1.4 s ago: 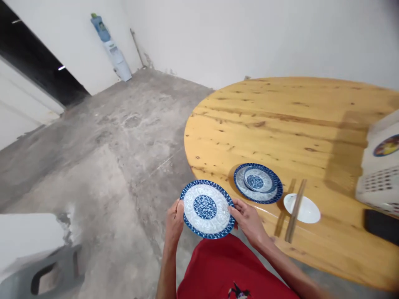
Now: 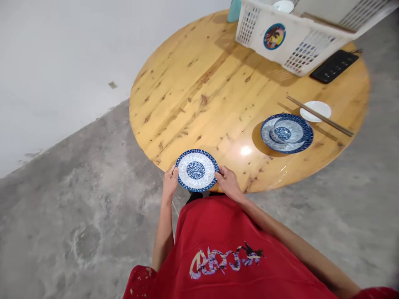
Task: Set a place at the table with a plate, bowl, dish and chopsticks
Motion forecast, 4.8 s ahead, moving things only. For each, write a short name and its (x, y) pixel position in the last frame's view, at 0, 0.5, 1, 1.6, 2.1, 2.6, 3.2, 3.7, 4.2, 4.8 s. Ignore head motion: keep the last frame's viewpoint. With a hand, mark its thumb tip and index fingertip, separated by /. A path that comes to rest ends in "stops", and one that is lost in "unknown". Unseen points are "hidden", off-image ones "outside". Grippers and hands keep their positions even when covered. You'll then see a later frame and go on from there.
blue and white patterned plate: (196, 170) (193, 156) (190, 148) stops
left hand: (177, 167)/(180, 173) (177, 156)/(181, 156) (176, 143)/(179, 143) (175, 142)/(180, 142) (175, 143)/(180, 141) (176, 143)/(181, 143) (175, 143)/(181, 142) (170, 141)/(171, 146) (157, 151)/(159, 154) (176, 147)/(172, 153)

